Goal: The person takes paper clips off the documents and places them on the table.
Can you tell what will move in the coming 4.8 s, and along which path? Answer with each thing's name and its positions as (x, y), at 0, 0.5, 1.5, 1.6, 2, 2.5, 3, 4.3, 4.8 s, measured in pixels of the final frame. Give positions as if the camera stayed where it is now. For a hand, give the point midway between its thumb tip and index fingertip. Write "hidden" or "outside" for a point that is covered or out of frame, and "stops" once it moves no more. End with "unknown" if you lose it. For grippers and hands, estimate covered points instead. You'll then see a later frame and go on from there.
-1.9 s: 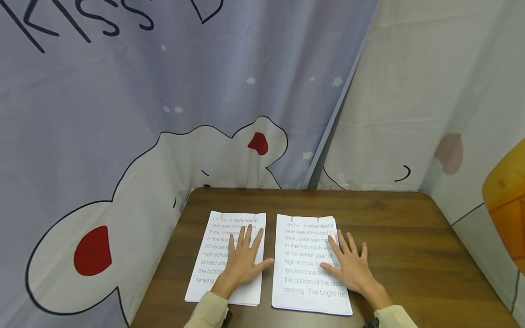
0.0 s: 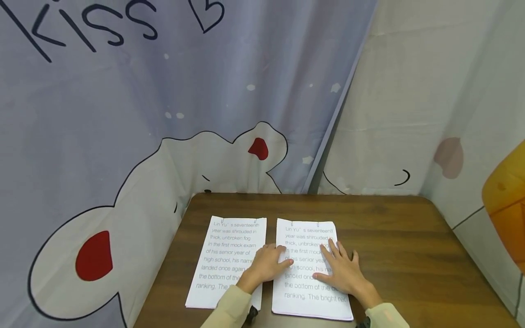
green paper clip: (318, 224) (318, 224) (316, 213) (315, 213) (318, 212) (319, 213) (321, 214) (325, 215) (326, 215)
green paper clip: (292, 223) (292, 223) (289, 211) (288, 210) (290, 211) (291, 213) (291, 214) (295, 215) (295, 216)
right hand: (314, 257) (314, 257) (319, 220) (317, 217) (315, 211) (316, 213) (317, 214) (320, 215) (321, 215)

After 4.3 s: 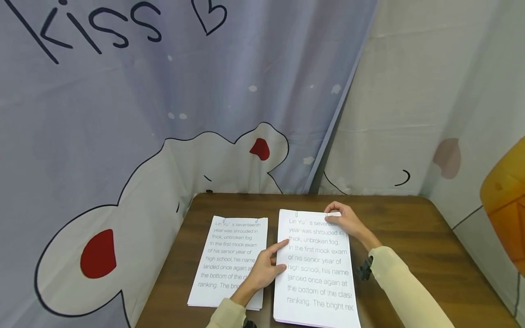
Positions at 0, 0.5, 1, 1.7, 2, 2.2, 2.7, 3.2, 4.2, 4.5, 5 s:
green paper clip: (326, 215) (327, 215) (328, 214) (332, 209) (338, 208) (342, 213) (349, 235) (350, 239) (350, 238) hidden hidden
right hand: (321, 215) (322, 215) (323, 213) (328, 208) (334, 208) (338, 214) (345, 234) (346, 240) (345, 237) (342, 224) (333, 209)

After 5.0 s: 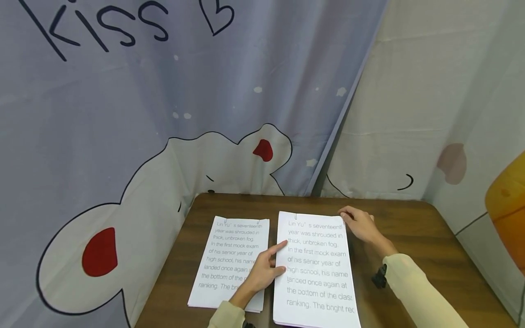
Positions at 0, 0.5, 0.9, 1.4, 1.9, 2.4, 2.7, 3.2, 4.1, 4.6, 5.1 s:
stack of printed white paper: (315, 270) (316, 271) (319, 272) (321, 272) (324, 272) (325, 272) (325, 272) (325, 273) (320, 273) (316, 271) (311, 271)
green paper clip: (295, 216) (297, 217) (301, 217) (303, 218) (306, 216) (306, 217) (306, 216) (307, 215) (321, 208) (329, 208) (342, 217)
left hand: (284, 253) (285, 254) (288, 254) (291, 256) (294, 255) (294, 256) (294, 257) (294, 257) (289, 257) (283, 254) (280, 254)
right hand: (336, 211) (320, 212) (312, 212) (303, 213) (300, 216) (301, 217) (301, 216) (302, 213) (316, 208) (324, 209) (337, 216)

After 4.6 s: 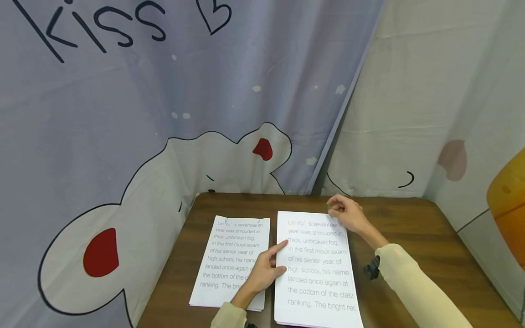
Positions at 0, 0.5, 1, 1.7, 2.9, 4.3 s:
green paper clip: (329, 207) (342, 215) (354, 225) (358, 236) (357, 243) (356, 244)
left hand: (284, 253) (280, 253) (279, 253) (279, 253) (282, 252) (273, 249)
right hand: (325, 207) (338, 214) (348, 224) (352, 236) (351, 243) (350, 242)

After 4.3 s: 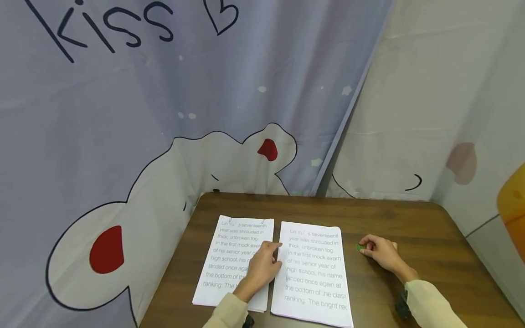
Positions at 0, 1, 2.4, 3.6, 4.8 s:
stack of printed white paper: (237, 261) (237, 261) (240, 261) (238, 261) (274, 265)
blue paper clip: (262, 221) (262, 221) (262, 222) (269, 220) (298, 211)
left hand: (277, 251) (228, 244) (219, 249) (221, 244) (251, 246)

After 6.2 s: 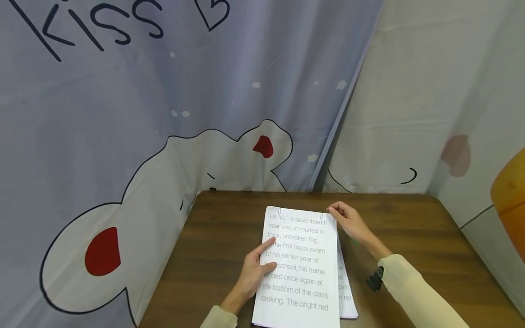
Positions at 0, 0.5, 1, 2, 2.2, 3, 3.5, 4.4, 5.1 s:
blue paper clip: (322, 216) (323, 214) (325, 215) (332, 209) (334, 208) (351, 217) (360, 225) (363, 240) (362, 241)
right hand: (324, 209) (318, 214) (319, 215) (327, 209) (328, 208) (346, 217) (355, 224) (357, 239) (356, 240)

